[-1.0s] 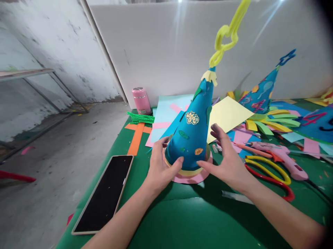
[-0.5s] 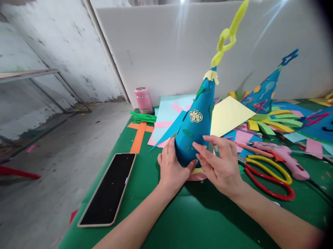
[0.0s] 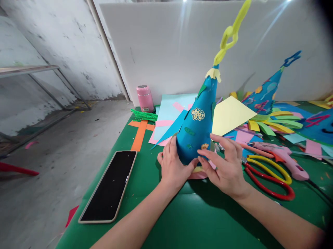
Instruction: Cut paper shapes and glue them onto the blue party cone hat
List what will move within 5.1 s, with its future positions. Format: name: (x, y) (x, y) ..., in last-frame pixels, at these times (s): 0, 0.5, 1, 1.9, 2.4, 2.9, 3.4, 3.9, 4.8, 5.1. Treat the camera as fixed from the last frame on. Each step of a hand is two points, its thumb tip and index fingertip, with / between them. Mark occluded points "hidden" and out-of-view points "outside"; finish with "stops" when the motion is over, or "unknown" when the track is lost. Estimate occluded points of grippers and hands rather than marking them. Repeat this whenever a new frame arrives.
blue party cone hat with yellow topper and pink brim: (196, 127) (197, 126) (196, 127) (194, 132) (194, 131) (194, 132) (195, 132) (194, 129) (190, 129) (186, 132)
left hand: (193, 158)/(177, 137) (191, 158)/(177, 137) (192, 157)/(177, 137) (190, 157)/(175, 136) (195, 155)/(177, 138) (190, 155)/(176, 138) (188, 158)/(176, 140) (178, 154)/(166, 138) (186, 156)/(164, 137) (188, 157)/(165, 137)
right hand: (203, 157)/(199, 152) (191, 147)/(215, 120) (196, 152)/(215, 123) unknown

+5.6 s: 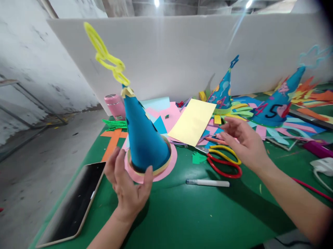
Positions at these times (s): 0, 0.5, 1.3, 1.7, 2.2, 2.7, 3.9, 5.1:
white marker with blue end: (208, 183) (208, 183) (208, 183) (208, 183) (210, 182) (213, 195) (209, 205) (205, 208)
scissors with red and yellow handles: (217, 158) (221, 157) (241, 168) (245, 168) (249, 169) stops
small green paper scrap: (199, 158) (199, 158) (199, 158) (199, 158) (199, 158) (200, 165) (206, 169) (206, 169)
left hand: (152, 168)/(131, 150) (200, 185)/(199, 186) (196, 175)/(198, 172) (215, 179)/(206, 160) (203, 192)/(202, 176) (200, 196)/(201, 200) (203, 205)/(196, 181) (192, 146)/(194, 140)
right hand: (223, 134)/(223, 120) (233, 164)/(227, 155) (251, 178)/(245, 166) (256, 179)/(251, 167) (221, 169)/(214, 163) (201, 168)/(200, 166) (213, 150)/(207, 144) (220, 128)/(220, 126)

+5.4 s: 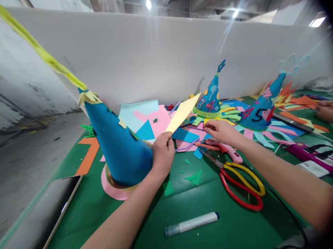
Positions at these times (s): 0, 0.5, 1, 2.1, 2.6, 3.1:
pale yellow paper sheet: (183, 113) (188, 145) (184, 139) (191, 157) (199, 166) (203, 164)
white marker with blue end: (193, 224) (193, 224) (193, 224) (189, 209) hidden hidden
pink paper offcut with curved cutout: hidden (188, 147) (186, 146) (174, 140) stops
left hand: (170, 138)/(174, 136) (159, 166)/(164, 160) (153, 172)/(152, 178) (174, 174)/(177, 188) (174, 196)/(188, 182) (170, 208)/(191, 190)
right hand: (206, 129)/(205, 133) (172, 199)/(167, 185) (177, 175)/(169, 169) (201, 209)/(194, 204) (177, 200)/(170, 184) (182, 196)/(174, 183)

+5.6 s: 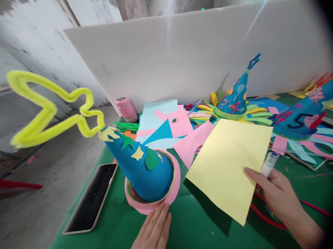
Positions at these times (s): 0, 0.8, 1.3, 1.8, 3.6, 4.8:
blue party cone hat with yellow topper and pink brim: (143, 166) (144, 142) (144, 142) (144, 142) (144, 142) (146, 137)
pale yellow paper sheet: (232, 164) (234, 166) (246, 166) (243, 167) (245, 158) (248, 163)
white marker with blue end: (267, 167) (275, 169) (290, 172) (287, 172) (288, 164) (294, 170)
left hand: outside/(176, 214) (174, 181)/(179, 182) (178, 201)/(183, 187) (179, 184)/(181, 181) unknown
right hand: (245, 170)/(241, 162) (251, 170)/(247, 166) (264, 172)/(260, 168) (261, 173)/(258, 170) (261, 166)/(259, 164) (266, 169)/(261, 162)

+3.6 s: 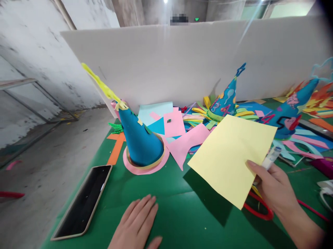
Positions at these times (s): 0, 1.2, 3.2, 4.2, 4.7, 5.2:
pale yellow paper sheet: (234, 156) (238, 160) (254, 164) (196, 181) (201, 173) (213, 181)
white marker with blue end: (270, 160) (274, 165) (301, 173) (215, 176) (227, 169) (233, 208)
pink paper offcut with curved cutout: (186, 143) (186, 143) (188, 135) stops
right hand: (247, 163)/(246, 161) (252, 165)/(248, 160) (269, 174)/(266, 167) (209, 180)/(212, 182) (216, 173)/(216, 174) (218, 194)/(224, 204)

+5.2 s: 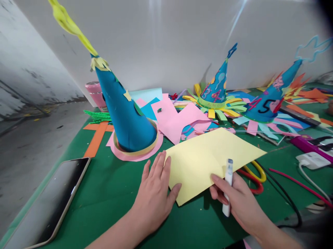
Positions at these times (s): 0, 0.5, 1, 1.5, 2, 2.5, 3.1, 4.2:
pale yellow paper sheet: (207, 161) (199, 192) (161, 187) (158, 188) stops
white marker with blue end: (228, 187) (216, 153) (205, 124) (200, 161) (191, 163) (194, 157) (243, 141) (218, 151)
left hand: (177, 182)/(173, 158) (178, 220)/(195, 203) (189, 224)/(194, 190) (174, 222)/(180, 198) (179, 164)/(186, 158) (177, 159)/(182, 159) (188, 198)/(184, 201) (197, 214)/(194, 214)
right hand: (212, 175)/(218, 184) (206, 162)/(207, 169) (191, 131)/(188, 131) (194, 148)/(188, 152) (193, 165)/(186, 164) (199, 160)/(191, 157) (244, 135)/(236, 128) (208, 149)/(204, 146)

